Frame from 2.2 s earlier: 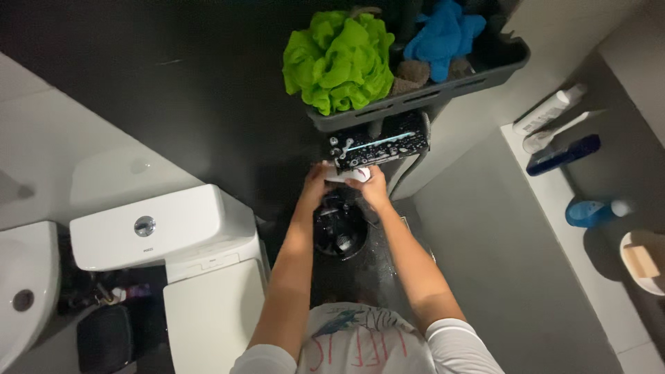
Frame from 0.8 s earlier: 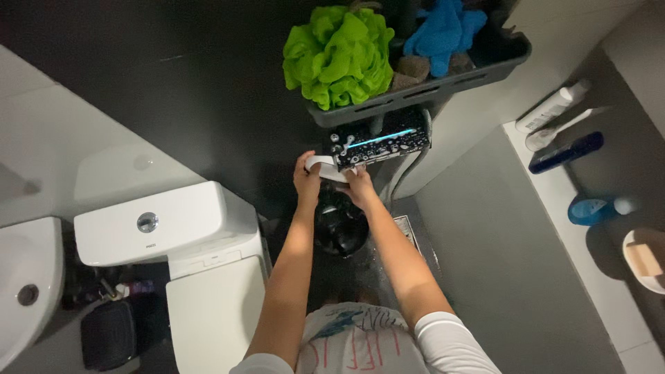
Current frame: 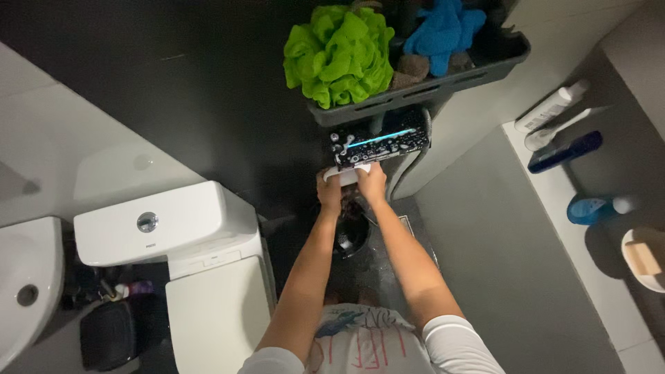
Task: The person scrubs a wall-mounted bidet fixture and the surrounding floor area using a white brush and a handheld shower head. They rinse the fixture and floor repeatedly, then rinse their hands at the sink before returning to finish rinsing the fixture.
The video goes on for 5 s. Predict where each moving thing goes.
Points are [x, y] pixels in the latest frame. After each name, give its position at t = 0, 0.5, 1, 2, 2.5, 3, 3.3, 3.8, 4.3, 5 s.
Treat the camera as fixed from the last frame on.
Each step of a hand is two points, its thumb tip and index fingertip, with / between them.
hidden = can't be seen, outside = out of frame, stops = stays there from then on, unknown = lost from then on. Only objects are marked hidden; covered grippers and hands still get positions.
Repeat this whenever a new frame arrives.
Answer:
white scrub brush: [347, 175] [356, 182] [347, 175] [345, 182] [341, 190] [347, 187] [349, 188] [343, 189] [350, 181] [345, 179]
left hand: [336, 170]/[330, 167] [353, 181]/[347, 170] [350, 181]/[344, 168] [351, 176]/[346, 176] [344, 174]/[342, 182] [348, 172]/[346, 175] [355, 171]/[351, 168] [349, 169]/[345, 179] [349, 166]/[348, 173] [335, 166]/[340, 172]
right hand: [358, 167]/[364, 157] [362, 177]/[359, 170] [350, 170]/[356, 166] [351, 171]/[343, 170] [358, 168]/[350, 170] [357, 170]/[351, 169] [354, 169]/[349, 168] [354, 171]/[347, 171] [364, 167]/[359, 166] [372, 176]/[366, 169]

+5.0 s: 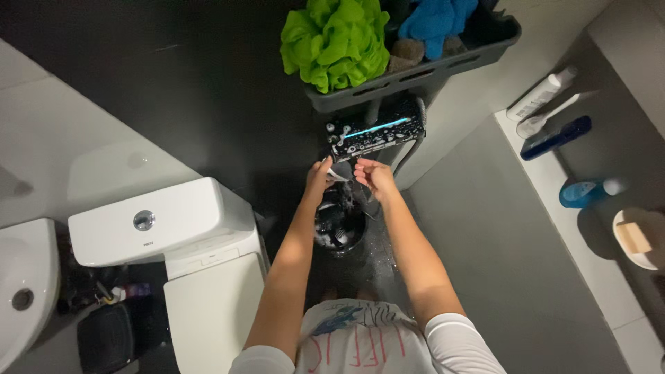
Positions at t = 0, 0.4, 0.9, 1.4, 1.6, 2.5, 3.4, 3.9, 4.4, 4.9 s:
white scrub brush: [339, 171] [302, 162] [313, 174] [307, 194] [296, 179] [322, 170] [286, 176] hidden hidden hidden
left hand: [329, 158]/[333, 165] [293, 167]/[305, 170] [295, 175]/[302, 174] [301, 193]/[299, 198] [295, 202]/[285, 200] [302, 190]/[307, 173] [294, 192]/[287, 189] [300, 171]/[288, 161] [304, 213]/[289, 196] [326, 233]/[325, 228]
right hand: [365, 167]/[359, 160] [371, 173]/[365, 168] [370, 189]/[366, 184] [372, 212]/[367, 207] [364, 214]/[360, 209] [369, 215]/[364, 210] [360, 202]/[354, 198] [375, 226]/[368, 223] [374, 223]/[367, 219] [397, 197]/[389, 197]

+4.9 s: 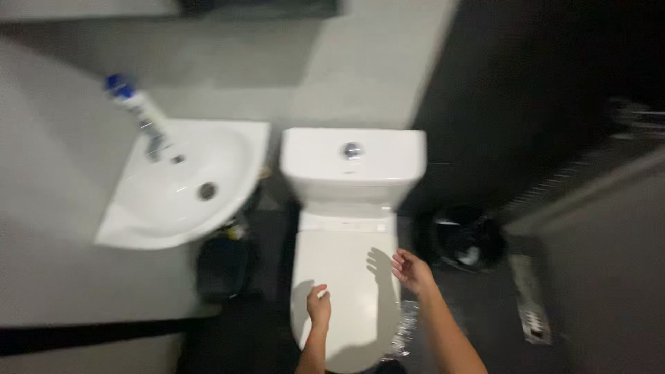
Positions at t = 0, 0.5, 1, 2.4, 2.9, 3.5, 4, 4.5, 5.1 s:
black handheld sprayer with coiled hose: hidden hidden hidden [354, 212] [356, 215] [358, 240] [367, 232] [334, 209] [363, 210]
left hand: [329, 287]/[327, 280] [342, 257]/[343, 253] [342, 244]/[343, 240] [366, 215]/[362, 201] [362, 207]/[354, 195] [345, 205]/[355, 206] [368, 214]/[371, 217] [377, 236]/[372, 219] [364, 198]/[362, 193]
right hand: [404, 249]/[395, 247] [414, 194]/[407, 191] [389, 191]/[405, 174] [364, 191]/[356, 191] [349, 224]/[348, 206] [356, 225]/[354, 211] [404, 234]/[403, 220] [344, 217]/[352, 202] [379, 229]/[373, 215]

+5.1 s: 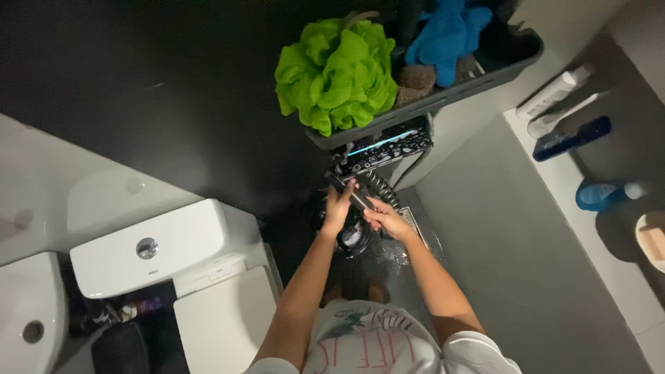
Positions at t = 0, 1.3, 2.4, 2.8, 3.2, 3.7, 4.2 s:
black handheld sprayer with coiled hose: [350, 193] [328, 171] [269, 180] [225, 192] [293, 193] hidden hidden
left hand: [350, 182]/[348, 176] [339, 175]/[336, 170] [293, 176]/[287, 171] [258, 182]/[249, 175] [312, 191]/[305, 183] [356, 180]/[349, 164] [350, 174]/[346, 166]
right hand: [367, 212]/[361, 198] [348, 176]/[340, 182] [322, 186]/[323, 177] [340, 187]/[337, 176] [341, 176]/[334, 166] [345, 178]/[340, 175] [347, 177]/[339, 171]

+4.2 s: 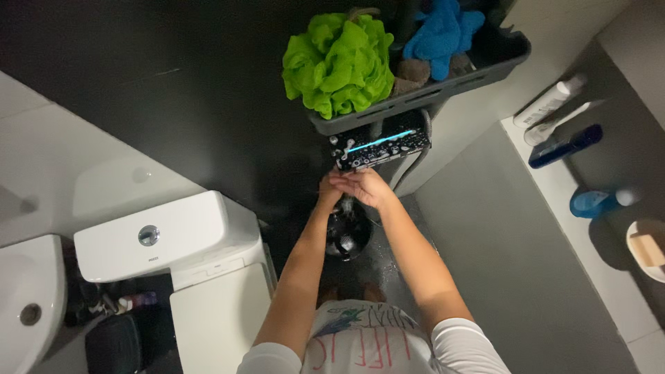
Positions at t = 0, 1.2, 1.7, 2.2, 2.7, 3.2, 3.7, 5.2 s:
black handheld sprayer with coiled hose: hidden [186, 230] [329, 184] [346, 175] [352, 187] [361, 188] [381, 197] [398, 198]
left hand: [351, 174]/[347, 165] [189, 217]/[177, 216] [342, 182]/[336, 173] [356, 177]/[350, 168] [349, 164]/[355, 167] [354, 156]/[357, 153] [331, 159]/[353, 155] [362, 170]/[363, 166]
right hand: [348, 176]/[340, 170] [351, 156]/[344, 163] [341, 176]/[335, 166] [359, 175]/[354, 170] [345, 198]/[346, 187] [362, 199]/[358, 193] [377, 197]/[372, 191] [405, 202]/[387, 200]

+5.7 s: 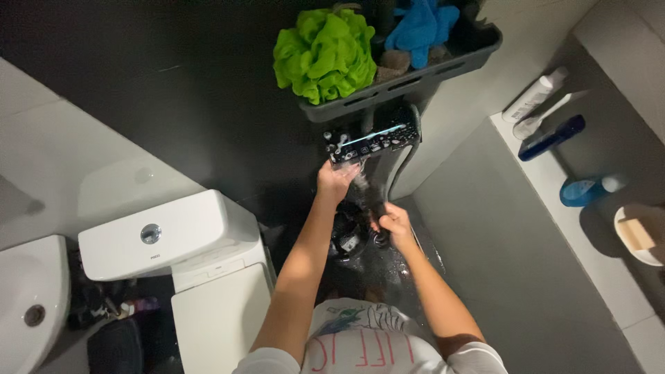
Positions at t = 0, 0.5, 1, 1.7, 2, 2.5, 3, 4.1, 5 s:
black handheld sprayer with coiled hose: [378, 208] [371, 207] [365, 183] [375, 192] [377, 193] [426, 208] [428, 229] [441, 213] [437, 217]
left hand: [330, 151]/[345, 143] [325, 143]/[340, 133] [322, 132]/[336, 137] [322, 128]/[319, 120] [325, 122]/[316, 107] [324, 161]/[334, 157] [324, 165]/[348, 156] [335, 165]/[358, 158] [343, 163]/[361, 157]
right hand: [384, 217]/[373, 213] [371, 214]/[366, 215] [369, 192]/[363, 198] [386, 202]/[374, 202] [389, 202]/[376, 201] [426, 220]/[409, 217] [435, 238]/[417, 229] [448, 224]/[426, 215] [442, 226]/[423, 224]

